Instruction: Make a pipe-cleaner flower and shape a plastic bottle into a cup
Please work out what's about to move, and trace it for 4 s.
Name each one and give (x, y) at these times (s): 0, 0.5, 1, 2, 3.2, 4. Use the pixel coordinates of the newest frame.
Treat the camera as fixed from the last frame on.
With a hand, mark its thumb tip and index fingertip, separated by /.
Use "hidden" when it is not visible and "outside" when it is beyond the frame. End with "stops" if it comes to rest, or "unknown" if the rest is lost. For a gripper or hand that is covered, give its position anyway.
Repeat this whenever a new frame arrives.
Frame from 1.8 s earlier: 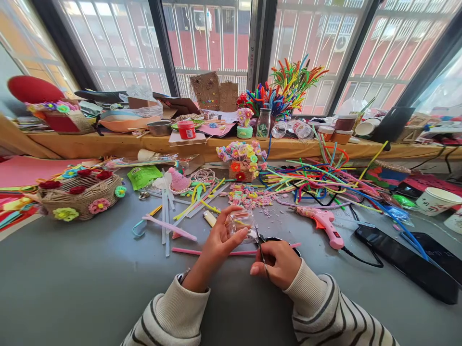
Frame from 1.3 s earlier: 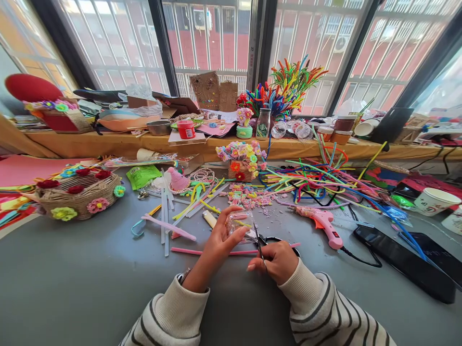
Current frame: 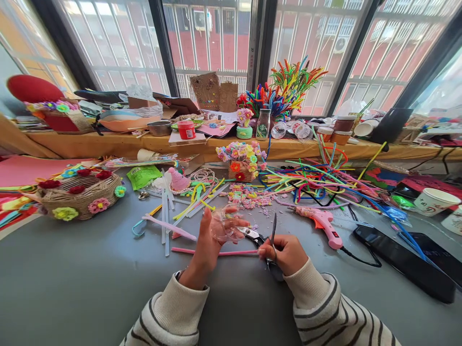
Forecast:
clear plastic bottle cup: (225, 227) (234, 216) (239, 218) (240, 224) (242, 236) (240, 238)
small metal scissors: (273, 235) (285, 232) (266, 238) (269, 239) (264, 241) (262, 240)
left hand: (212, 209)/(236, 209) (226, 212)/(230, 200) (244, 228)/(232, 199) (227, 215)/(236, 204) (234, 228)/(241, 218) (230, 224)/(244, 221)
right hand: (254, 247)/(258, 259) (259, 238)/(265, 246) (256, 247)/(261, 260) (255, 246)/(268, 253) (257, 245)/(272, 255) (252, 253)/(270, 258)

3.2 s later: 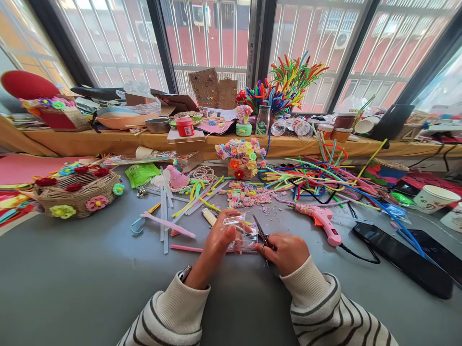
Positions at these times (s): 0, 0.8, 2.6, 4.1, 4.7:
clear plastic bottle cup: (240, 234) (238, 236) (238, 234) (219, 222) (220, 217)
small metal scissors: (263, 238) (261, 238) (262, 237) (274, 215) (273, 219)
left hand: (233, 226)/(240, 216) (229, 222)/(243, 219) (232, 218)/(245, 225) (208, 206)/(221, 205) (209, 205)/(223, 205)
right hand: (256, 243)/(271, 252) (251, 250)/(268, 255) (256, 245)/(270, 255) (280, 223)/(279, 218) (316, 226)/(308, 220)

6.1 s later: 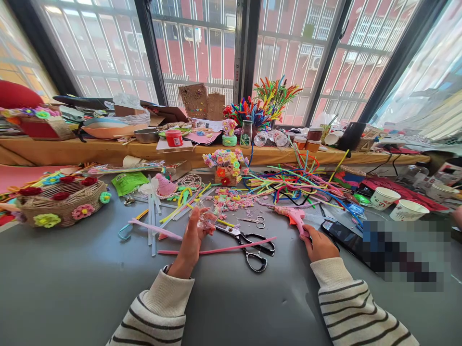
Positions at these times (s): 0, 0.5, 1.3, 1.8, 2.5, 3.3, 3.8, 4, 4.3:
clear plastic bottle cup: (206, 220) (207, 221) (207, 221) (207, 223) (209, 219) (209, 222) (210, 221) (209, 220) (209, 211)
right hand: (305, 233)/(302, 226) (283, 210)/(282, 209) (306, 233)/(304, 227) (262, 191)/(259, 190) (255, 185)/(255, 183) (256, 184)/(256, 182) (244, 184)/(244, 184) (240, 188)/(240, 189) (268, 157)/(267, 154)

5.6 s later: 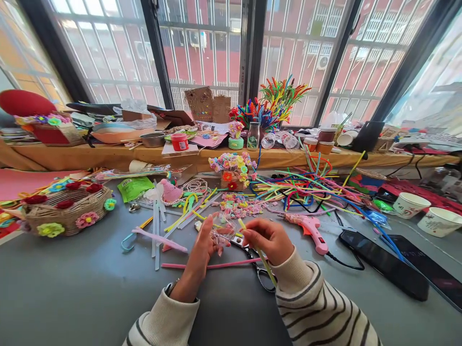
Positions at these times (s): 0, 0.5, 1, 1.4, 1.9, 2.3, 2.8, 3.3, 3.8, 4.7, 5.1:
clear plastic bottle cup: (224, 230) (228, 230) (225, 235) (225, 238) (228, 238) (230, 242) (236, 235) (228, 223) (230, 226) (226, 224) (226, 228)
pale yellow pipe cleaner: (260, 253) (250, 252) (247, 254) (248, 254) (250, 248) (255, 236) (262, 235) (250, 243) (245, 244) stops
left hand: (211, 219)/(220, 214) (228, 226)/(225, 217) (232, 230)/(225, 224) (232, 230)/(227, 227) (225, 226)/(228, 226) (227, 227)/(231, 228) (237, 234)/(236, 225) (217, 223)/(227, 215) (227, 233)/(222, 211) (216, 228)/(220, 212) (209, 226)/(223, 212)
right hand: (245, 230)/(245, 232) (239, 239)/(243, 225) (236, 242)/(236, 241) (236, 244)/(237, 246) (244, 236)/(244, 226) (244, 234)/(237, 231) (247, 231)/(246, 234) (247, 236)/(250, 235) (241, 242)/(242, 243) (248, 248)/(248, 247) (247, 251)/(248, 251)

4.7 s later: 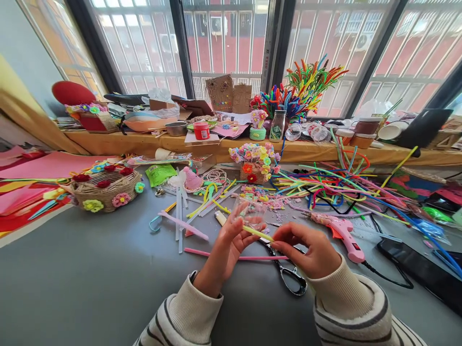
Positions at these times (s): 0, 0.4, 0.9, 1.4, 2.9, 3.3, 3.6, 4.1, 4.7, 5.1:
clear plastic bottle cup: (249, 216) (249, 220) (254, 228) (255, 227) (270, 241) (259, 230) (259, 232) (257, 230) (258, 223) (257, 220)
pale yellow pipe cleaner: (270, 238) (270, 242) (273, 253) (275, 249) (274, 204) (275, 197) (289, 216) (290, 234) (243, 202) (238, 209)
left hand: (239, 219)/(242, 203) (233, 217)/(246, 204) (235, 219)/(257, 216) (237, 222)/(258, 216) (273, 265)/(268, 231) (266, 248)/(252, 210) (263, 246)/(256, 215) (262, 242)/(254, 210) (258, 234)/(252, 214) (245, 219)/(257, 214)
right hand: (274, 244)/(273, 243) (273, 247)/(274, 248) (279, 255)/(280, 258) (282, 247)/(283, 252) (284, 214)/(280, 218) (266, 226)/(270, 207) (270, 217)/(266, 216) (270, 227)/(264, 221) (264, 238)/(266, 208) (259, 239)/(264, 207)

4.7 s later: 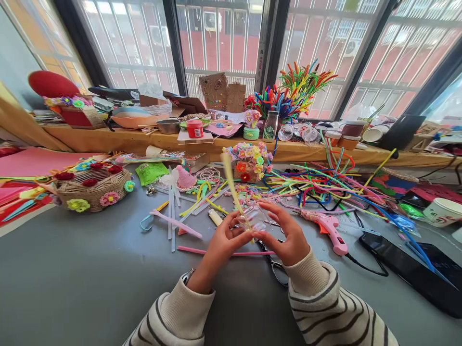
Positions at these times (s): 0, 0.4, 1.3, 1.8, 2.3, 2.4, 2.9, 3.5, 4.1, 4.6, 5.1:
clear plastic bottle cup: (250, 220) (250, 217) (250, 216) (248, 211) (246, 209) (246, 209) (248, 212) (251, 215) (248, 214) (249, 215) (252, 223)
pale yellow pipe cleaner: (237, 200) (232, 207) (231, 208) (230, 212) (234, 217) (233, 216) (230, 204) (228, 202) (227, 201) (231, 198) (239, 198)
left hand: (251, 231)/(246, 212) (238, 217)/(250, 212) (237, 216)/(251, 211) (232, 212)/(248, 208) (230, 213)/(248, 210) (230, 213)/(247, 208) (237, 220)/(241, 200) (244, 224)/(244, 200) (239, 223)/(240, 200) (243, 221)/(241, 200) (246, 224)/(253, 208)
right hand: (257, 234)/(259, 206) (251, 236)/(257, 204) (252, 237)/(264, 204) (258, 232)/(264, 214) (263, 228)/(262, 226) (262, 229)/(263, 225) (263, 232)/(266, 223) (257, 234)/(267, 203) (255, 234)/(264, 206) (255, 235)/(263, 216) (251, 244)/(264, 239)

